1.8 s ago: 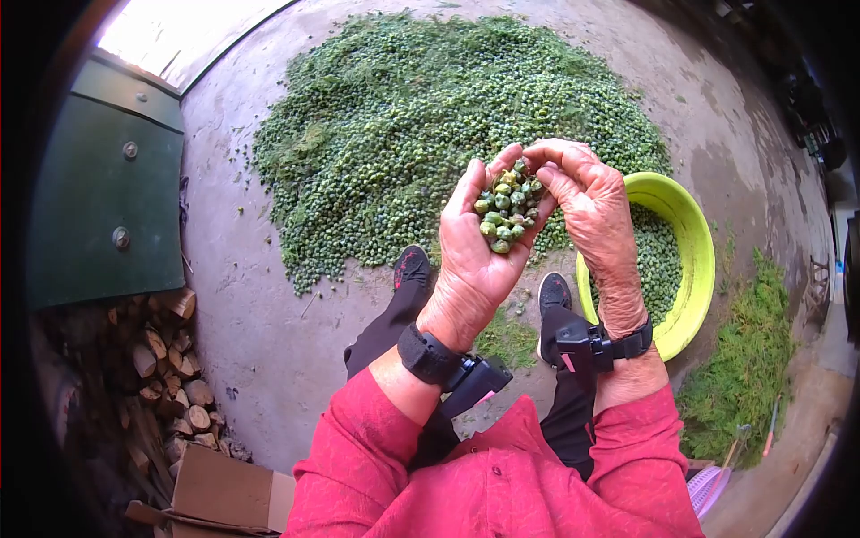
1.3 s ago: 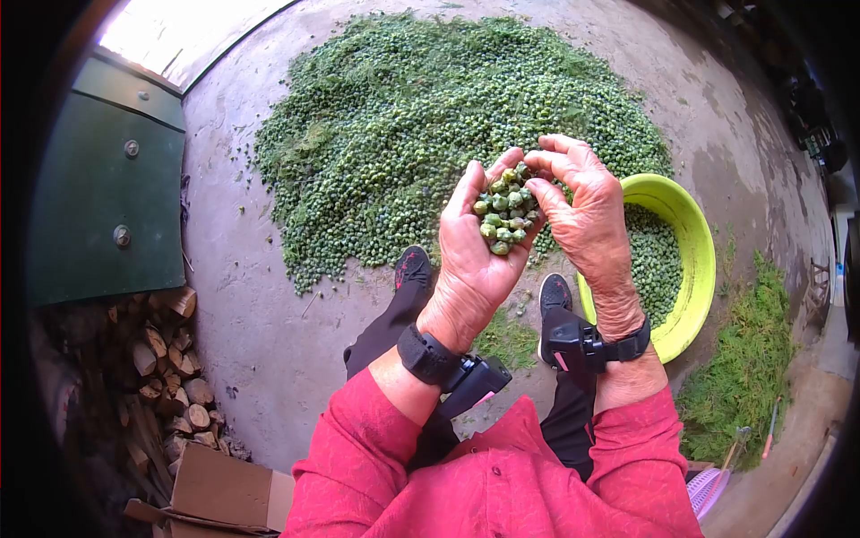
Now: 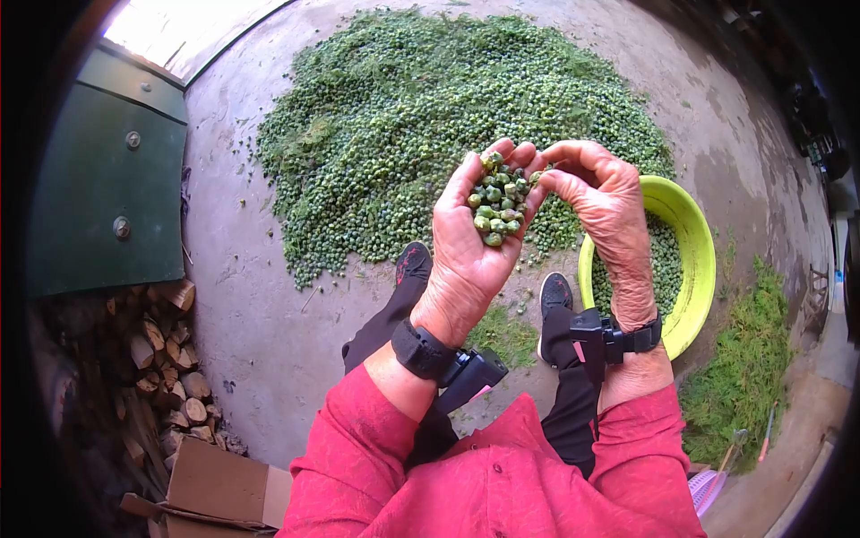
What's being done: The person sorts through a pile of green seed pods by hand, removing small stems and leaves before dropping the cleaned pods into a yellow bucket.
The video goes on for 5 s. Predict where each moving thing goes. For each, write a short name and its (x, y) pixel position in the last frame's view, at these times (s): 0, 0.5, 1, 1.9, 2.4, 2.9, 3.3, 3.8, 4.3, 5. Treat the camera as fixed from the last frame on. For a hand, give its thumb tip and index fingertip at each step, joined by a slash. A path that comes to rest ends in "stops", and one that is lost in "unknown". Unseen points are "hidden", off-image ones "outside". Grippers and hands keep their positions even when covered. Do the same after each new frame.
handful of green seed pods: (499, 199) (498, 202) (490, 202) (505, 222) (515, 218) (485, 190) (494, 189) (514, 200) (520, 215) (553, 187)
left hand: (467, 155)/(503, 141) (471, 159)/(507, 149) (469, 159)/(493, 146) (459, 155)/(512, 166) (481, 161)/(526, 165) (447, 150)/(491, 137) (447, 146)/(496, 127) (433, 155)/(488, 113) (453, 163)/(514, 111) (543, 193)/(531, 180)
right hand: (547, 171)/(544, 166) (542, 165)/(543, 156) (536, 166)/(536, 155) (510, 186)/(503, 166) (531, 168)/(532, 162) (538, 277)/(533, 265) (574, 159)/(542, 143) (559, 158)/(521, 148) (537, 166)/(501, 164) (581, 154)/(548, 149)

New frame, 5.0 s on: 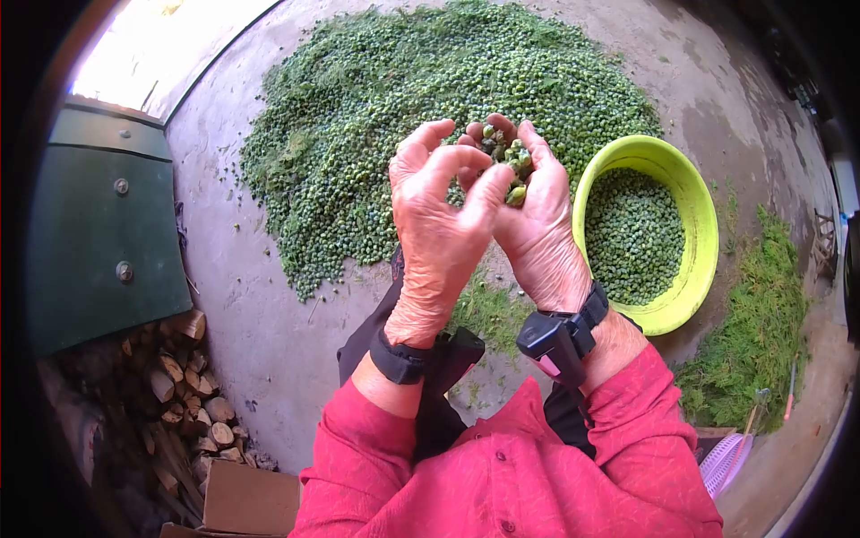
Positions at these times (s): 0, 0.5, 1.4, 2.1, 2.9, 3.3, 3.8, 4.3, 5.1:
handful of green seed pods: hidden hidden hidden hidden hidden hidden hidden (446, 179) (433, 211)
left hand: (494, 172)/(480, 161) (485, 162)/(490, 164) (405, 170)/(412, 159) (442, 289)/(450, 269) (363, 292)/(361, 259) (369, 287)/(373, 253) (382, 284)/(388, 247) (348, 189)/(361, 178) (391, 165)/(420, 140)
right hand: (533, 123)/(497, 125) (544, 127)/(514, 124) (736, 221)/(746, 216) (684, 163)/(694, 155) (449, 255)/(466, 219) (435, 248)/(430, 220) (434, 212)/(434, 206) (444, 151)/(440, 149) (442, 172)/(428, 157)

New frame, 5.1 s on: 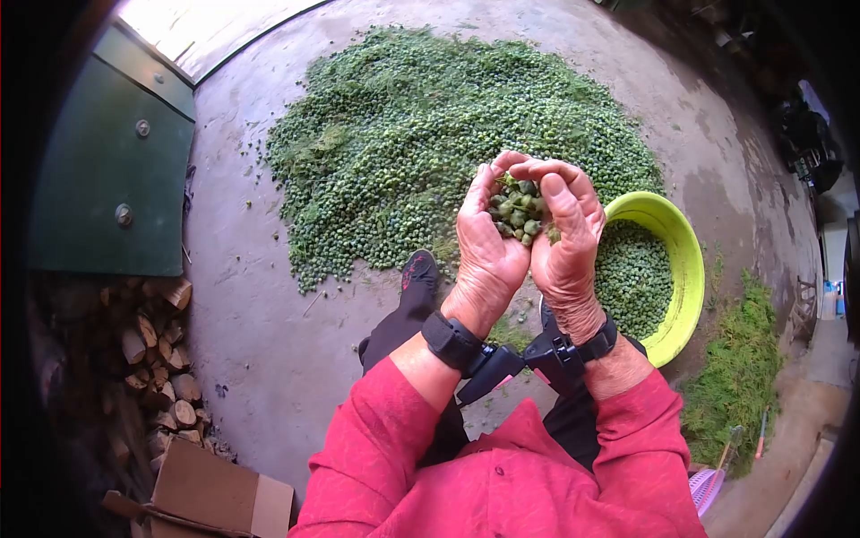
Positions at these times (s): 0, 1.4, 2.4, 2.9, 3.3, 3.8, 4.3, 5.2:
handful of green seed pods: (519, 208) (557, 204) (534, 207) stops
left hand: (481, 166)/(510, 152) (555, 154)/(535, 119) (497, 166)/(522, 161) (509, 169)/(529, 162) (510, 171)/(538, 164) stops
right hand: (551, 176)/(538, 163) (597, 172)/(563, 156) (554, 166)/(543, 147) (564, 164)/(555, 142) (577, 157)/(569, 135) (602, 154)/(592, 134) (597, 154)/(593, 128) (557, 170)/(549, 170)

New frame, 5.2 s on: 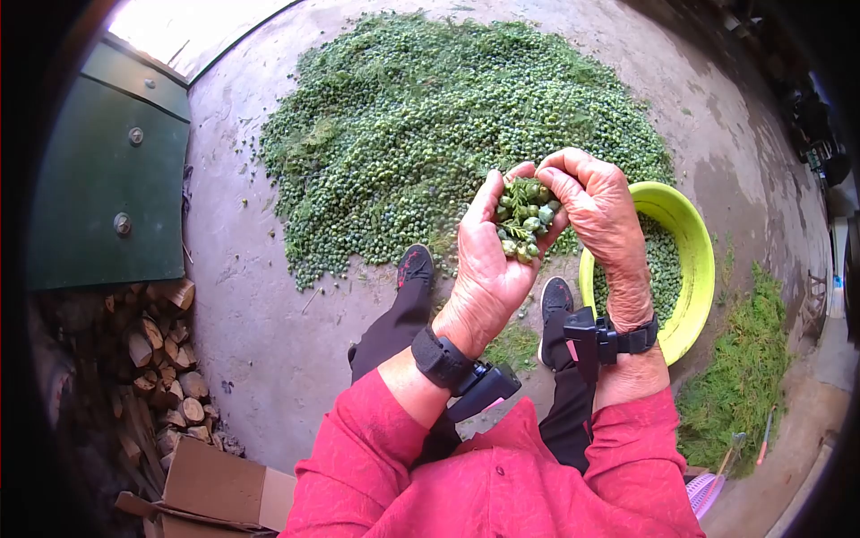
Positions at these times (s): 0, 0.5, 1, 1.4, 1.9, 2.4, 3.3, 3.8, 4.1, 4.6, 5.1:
handful of green seed pods: (524, 217) (527, 218) (514, 210) (525, 224) (519, 209) (507, 208) (511, 192) (529, 200) (535, 202) (529, 203) (526, 207)
left hand: (487, 174)/(524, 167) (496, 170)/(530, 169) (481, 166)/(517, 164) (498, 172)/(528, 172) (484, 166)/(523, 161) (483, 165)/(522, 159) (467, 153)/(509, 136) (535, 180)/(516, 139) (519, 162)/(514, 137) (495, 162)/(503, 124) (515, 176)/(516, 105)
right hand: (545, 171)/(536, 170) (560, 151)/(555, 155) (598, 163)/(584, 163) (534, 195)/(527, 165) (566, 175)/(561, 161) (508, 213)/(510, 200) (588, 161)/(562, 146) (572, 165)/(543, 146) (573, 164)/(541, 144) (573, 163)/(532, 150) (563, 165)/(524, 157)

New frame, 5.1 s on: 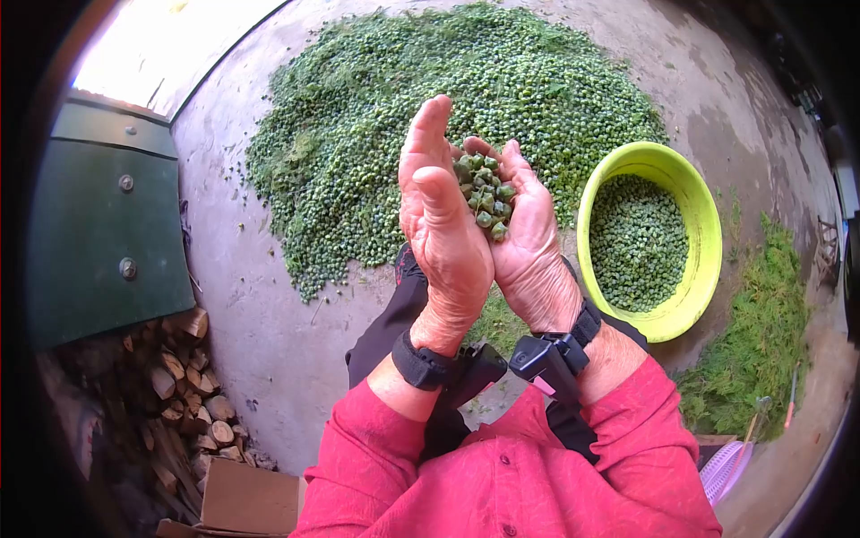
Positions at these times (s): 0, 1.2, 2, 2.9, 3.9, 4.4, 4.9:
handful of green seed pods: (484, 192) (510, 163) (511, 163) (506, 166) (520, 168) (493, 189) (539, 175)
left hand: (411, 173)/(432, 92) (501, 199)/(496, 189) (502, 196)/(496, 190) (498, 195)/(490, 187) (504, 249)/(497, 257) (457, 168)/(455, 157) (465, 172)/(468, 173)
right hand: (517, 140)/(472, 141) (551, 124)/(505, 119) (551, 123)/(505, 119) (547, 119)/(496, 120) (561, 118)/(507, 118) (525, 127)/(467, 145) (573, 127)/(528, 130)

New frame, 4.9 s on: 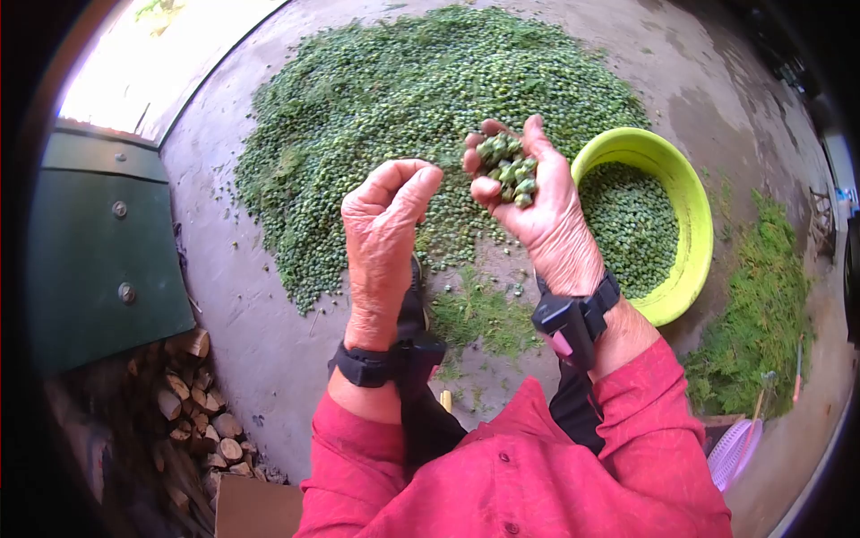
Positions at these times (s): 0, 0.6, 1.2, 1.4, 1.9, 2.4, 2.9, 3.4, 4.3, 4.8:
handful of green seed pods: (509, 168) (643, 191) hidden hidden hidden hidden hidden hidden hidden hidden
handful of green seed pods: hidden hidden hidden hidden hidden hidden (456, 198) (372, 202) (420, 187) (429, 182)
left hand: (430, 171)/(435, 172) (515, 296)/(508, 287) (478, 374)/(492, 361) (442, 350)/(456, 323) (390, 319)/(401, 274) (398, 310)/(409, 271) (412, 296)/(413, 257) (307, 194)/(346, 175) (367, 158)/(401, 126) (381, 155)/(414, 132)
right hand: (539, 118)/(494, 126) (705, 187)/(684, 183) (541, 178)/(539, 180) (485, 217)/(489, 208) (433, 209)/(446, 187) (432, 217)/(426, 203) (449, 180)/(451, 175) (361, 167)/(360, 153) (446, 111)/(402, 104) (441, 101)/(411, 80)

